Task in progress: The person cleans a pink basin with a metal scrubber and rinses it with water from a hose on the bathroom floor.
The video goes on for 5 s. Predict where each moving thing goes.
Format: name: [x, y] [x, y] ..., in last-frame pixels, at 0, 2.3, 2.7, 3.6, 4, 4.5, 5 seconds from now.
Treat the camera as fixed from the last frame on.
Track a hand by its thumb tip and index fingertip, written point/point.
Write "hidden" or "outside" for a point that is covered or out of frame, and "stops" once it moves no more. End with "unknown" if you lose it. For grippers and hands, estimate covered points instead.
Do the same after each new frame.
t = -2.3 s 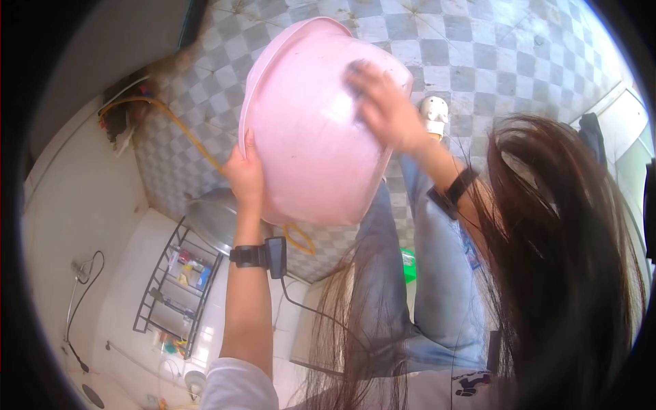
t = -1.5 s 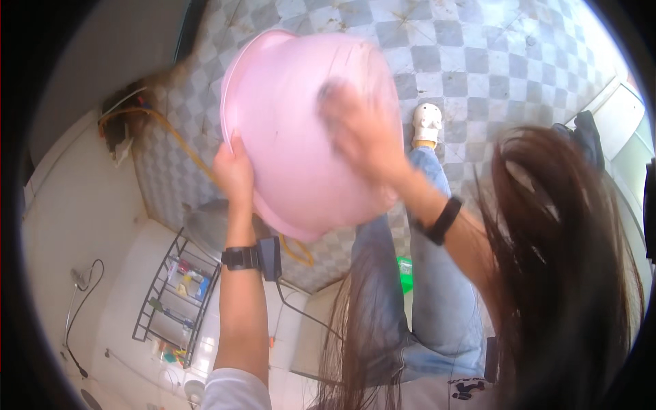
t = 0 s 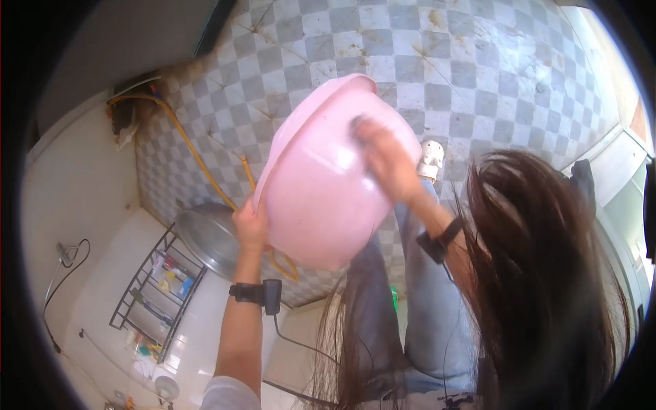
pink plastic basin: [330, 176] [187, 256] [215, 275] [113, 263] [120, 258] [137, 265] [157, 273]
left hand: [261, 190]/[259, 187] [203, 335]/[219, 335] [210, 311]/[219, 314] [121, 318]/[140, 320] [127, 314]/[149, 318] [145, 312]/[158, 316] [173, 320]/[185, 319]

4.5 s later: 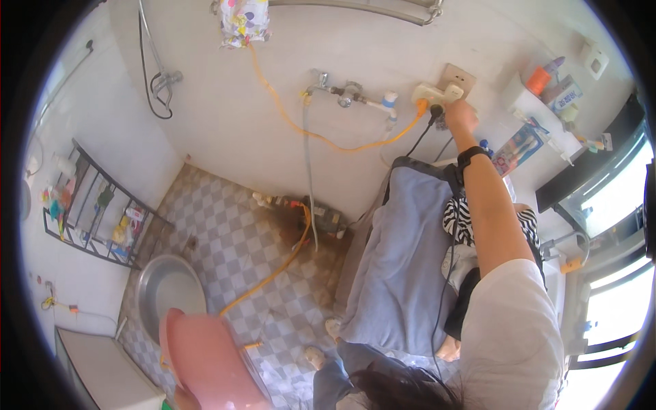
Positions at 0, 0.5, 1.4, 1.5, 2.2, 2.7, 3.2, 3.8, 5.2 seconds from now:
pink plastic basin: [209, 361] [213, 380] [218, 406] [217, 404] [246, 334] [280, 344] [260, 357] [241, 383] [275, 402]
metal scrubber: [443, 122] [364, 230] [223, 391] [223, 390] [272, 354] [305, 373] [291, 375] hidden [267, 393]
yellow hose with nozzle: [251, 291] [251, 291] [251, 291] [251, 291] [251, 291] [255, 344] [241, 365] [236, 386] [232, 385]
left hand: [184, 382]/[178, 382] [193, 402]/[195, 405] [215, 404]/[212, 398] [213, 401]/[210, 395] [222, 381]/[222, 378] [250, 351]/[247, 344] [238, 370]/[234, 362] [226, 393]/[224, 386] [232, 396]/[230, 395]
right hand: [444, 100]/[453, 106] [425, 106]/[423, 102] [224, 395]/[212, 386] [224, 391]/[212, 383] [270, 348]/[264, 339] [301, 364]/[306, 357] [294, 369]/[288, 361] [257, 377]/[255, 375] [256, 398]/[260, 390]

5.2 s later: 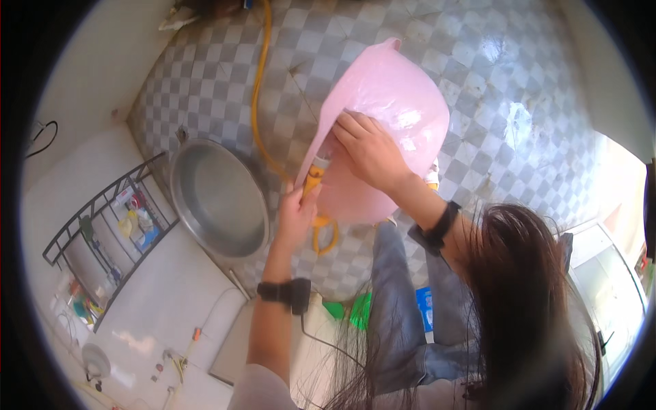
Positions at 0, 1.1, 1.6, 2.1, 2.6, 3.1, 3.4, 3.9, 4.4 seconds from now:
pink plastic basin: [379, 128] [358, 126] [355, 131] [354, 133] [352, 136] [359, 131] [354, 132] stops
metal scrubber: [346, 116] [319, 115] [318, 124] [330, 105] [341, 93] [387, 85] [316, 117] [315, 119] [323, 112]
yellow hose with nozzle: [314, 177] [298, 174] [291, 173] [293, 172] [291, 167] [302, 160] [288, 173] [288, 180] [294, 177]
left hand: [320, 189]/[320, 191] [308, 181]/[296, 173] [302, 177]/[290, 170] [301, 173]/[290, 173] [308, 166]/[296, 169] [312, 162]/[299, 166] [298, 173]/[285, 176] [302, 178]/[290, 178] [307, 179]/[294, 179]
right hand: [342, 144]/[329, 120] [323, 146]/[311, 120] [328, 147]/[317, 119] [338, 135]/[328, 110] [357, 117]/[347, 89] [377, 89]/[373, 63] [323, 144]/[309, 114] [319, 150]/[306, 125] [324, 135]/[323, 107]

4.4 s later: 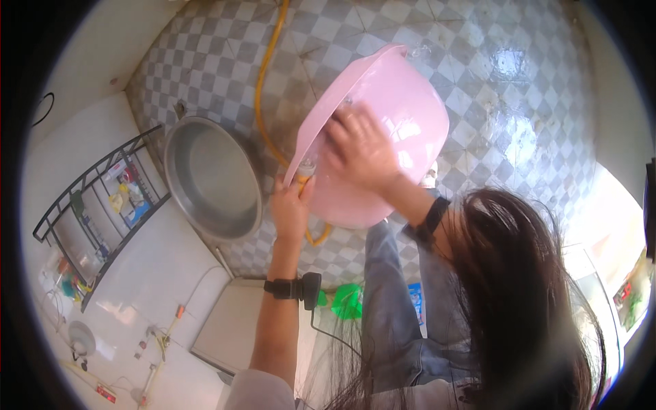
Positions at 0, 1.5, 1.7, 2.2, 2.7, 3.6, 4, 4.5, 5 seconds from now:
pink plastic basin: [373, 131] [378, 131] [363, 130] [365, 118] [358, 116] [339, 169] [324, 132] [321, 107] [363, 115]
metal scrubber: [342, 111] [342, 123] [419, 95] [348, 120] [343, 125] [392, 94] [382, 83] [393, 127] [447, 152]
yellow hose with nozzle: [304, 177] [308, 152] [292, 155] [293, 171] [310, 173] [273, 172] [297, 177] [339, 165] [339, 165]
left hand: [315, 176]/[301, 173] [319, 154]/[299, 159] [308, 152]/[293, 161] [302, 173]/[284, 155] [314, 188]/[303, 169] [281, 183]/[266, 165] [309, 172]/[295, 181] [350, 169]/[339, 169] [345, 164]/[338, 170]
right hand: [341, 136]/[343, 106] [339, 136]/[335, 119] [404, 108]/[404, 91] [343, 133]/[339, 101] [336, 153]/[325, 126] [385, 98]/[389, 92] [362, 87]/[388, 88] [361, 92]/[368, 101] [431, 108]/[429, 122]

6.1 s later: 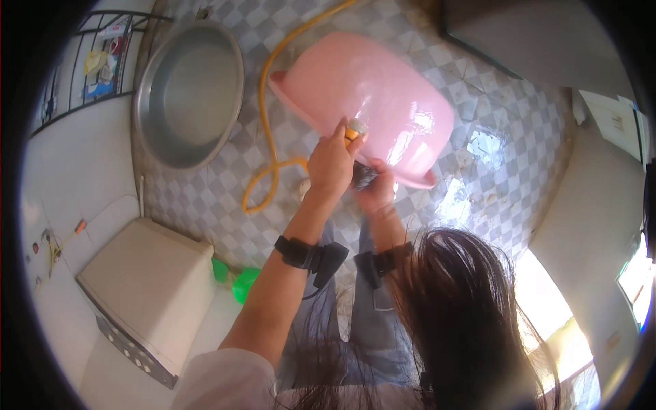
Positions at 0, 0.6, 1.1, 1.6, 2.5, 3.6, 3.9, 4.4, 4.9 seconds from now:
pink plastic basin: [361, 105] [376, 121] [373, 127] [345, 112] [343, 110] [350, 112] [352, 115] [341, 112] [353, 109]
metal scrubber: [362, 176] [410, 167] [407, 109] [355, 78] [353, 62] [385, 79] [383, 87] [339, 117] [349, 107]
yellow hose with nozzle: [352, 133] [353, 112] [333, 116] [304, 129] [308, 139] [317, 134] [319, 130] [306, 140] [316, 136]
left hand: [365, 133]/[346, 118] [359, 117]/[354, 101] [344, 127]/[347, 119] [321, 129]/[307, 102] [305, 143]/[302, 126] [312, 134]/[311, 130] [317, 133]/[315, 122] [306, 139]/[304, 126] [316, 136]/[317, 124]
right hand: [374, 154]/[363, 146] [423, 138]/[424, 135] [398, 110]/[409, 95] [343, 88]/[354, 64] [350, 69]/[344, 59] [379, 86]/[376, 67] [384, 100]/[373, 79] [341, 126]/[335, 110] [354, 119]/[347, 97]

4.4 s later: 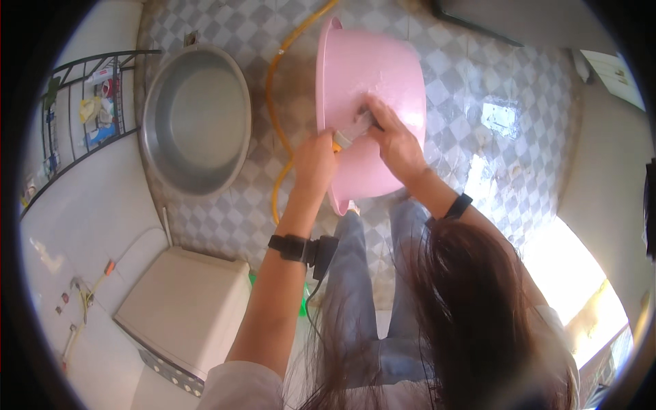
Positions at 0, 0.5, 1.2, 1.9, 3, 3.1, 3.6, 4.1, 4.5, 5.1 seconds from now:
pink plastic basin: [369, 111] [381, 106] [382, 114] [404, 111] [387, 147] [389, 148] [419, 153] [389, 111] [418, 115] [414, 135]
metal scrubber: [368, 117] [377, 105] [431, 82] [389, 160] hidden hidden hidden hidden hidden hidden
yellow hose with nozzle: [337, 145] [347, 139] [340, 166] [326, 121] [341, 150] [344, 143] [370, 158] [360, 125] [388, 127] [389, 153]
left hand: [337, 144]/[332, 131] [348, 140]/[347, 127] [347, 166]/[348, 149] [354, 116]/[340, 138] [366, 154]/[335, 151] [367, 149]/[336, 146] [380, 156]/[352, 151] [378, 132]/[343, 132] [414, 133]/[381, 134] [399, 152]/[382, 149]
right hand: [372, 126]/[362, 110] [384, 116]/[373, 95] [417, 91]/[422, 71] [385, 164]/[388, 156] [385, 231]/[385, 226] [388, 233]/[388, 227] [390, 209]/[393, 199] [422, 201]/[430, 196] [439, 209]/[449, 198] [425, 217]/[438, 191]

